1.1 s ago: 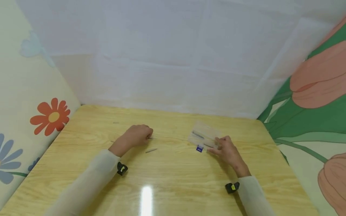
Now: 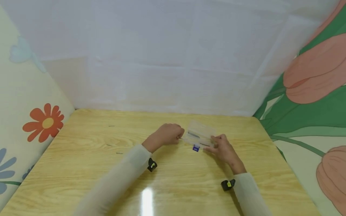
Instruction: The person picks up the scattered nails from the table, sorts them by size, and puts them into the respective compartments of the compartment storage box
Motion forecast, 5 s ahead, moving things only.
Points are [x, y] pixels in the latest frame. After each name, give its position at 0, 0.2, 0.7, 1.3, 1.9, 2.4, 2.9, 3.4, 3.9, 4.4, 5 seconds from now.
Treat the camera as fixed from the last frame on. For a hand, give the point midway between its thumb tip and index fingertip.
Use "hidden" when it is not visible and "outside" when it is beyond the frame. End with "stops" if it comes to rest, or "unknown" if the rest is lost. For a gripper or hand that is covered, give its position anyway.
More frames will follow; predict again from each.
left hand: [170, 138] [176, 137] [186, 139] [195, 141] [194, 140] [179, 143] [163, 145] [147, 150] [142, 154] [140, 153] [140, 152]

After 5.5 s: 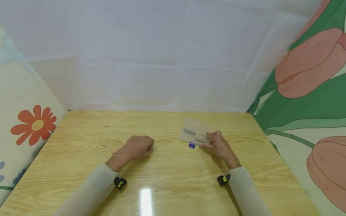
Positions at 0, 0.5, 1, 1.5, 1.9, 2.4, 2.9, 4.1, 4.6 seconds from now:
long metal nail: [152, 149] [161, 147] [179, 143] hidden hidden hidden hidden hidden hidden
left hand: [140, 149] [150, 146] [168, 143] [185, 140] [190, 140] [193, 137] [180, 136] [132, 144] [114, 150]

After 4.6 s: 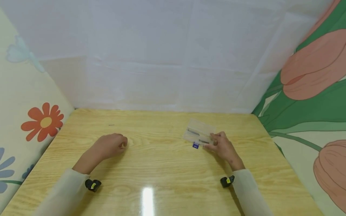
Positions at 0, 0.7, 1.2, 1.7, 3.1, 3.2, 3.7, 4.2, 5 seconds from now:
left hand: [119, 149] [114, 151] [112, 151] [118, 149] [166, 138] [168, 138] [178, 136] [181, 136] [169, 136]

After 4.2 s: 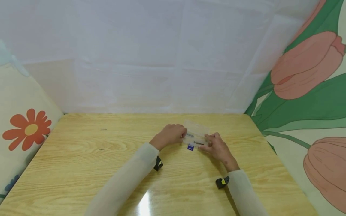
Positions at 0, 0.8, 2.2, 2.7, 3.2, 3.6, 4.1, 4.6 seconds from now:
left hand: [177, 139] [164, 139] [112, 148] [99, 149] [96, 153] [95, 153] stops

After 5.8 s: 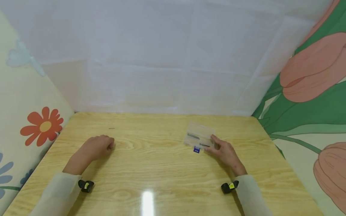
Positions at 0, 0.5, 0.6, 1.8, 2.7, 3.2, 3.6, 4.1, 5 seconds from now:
left hand: [102, 148] [115, 147] [120, 146] [177, 138] [181, 140] [165, 138] [148, 140] [129, 137] [107, 128]

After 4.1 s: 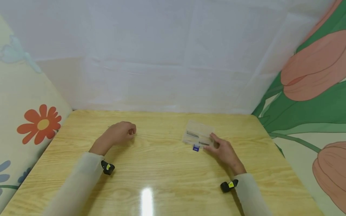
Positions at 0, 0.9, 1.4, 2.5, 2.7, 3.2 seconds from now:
left hand: [129, 135] [106, 126] [105, 127] [107, 128] [114, 129] [138, 133]

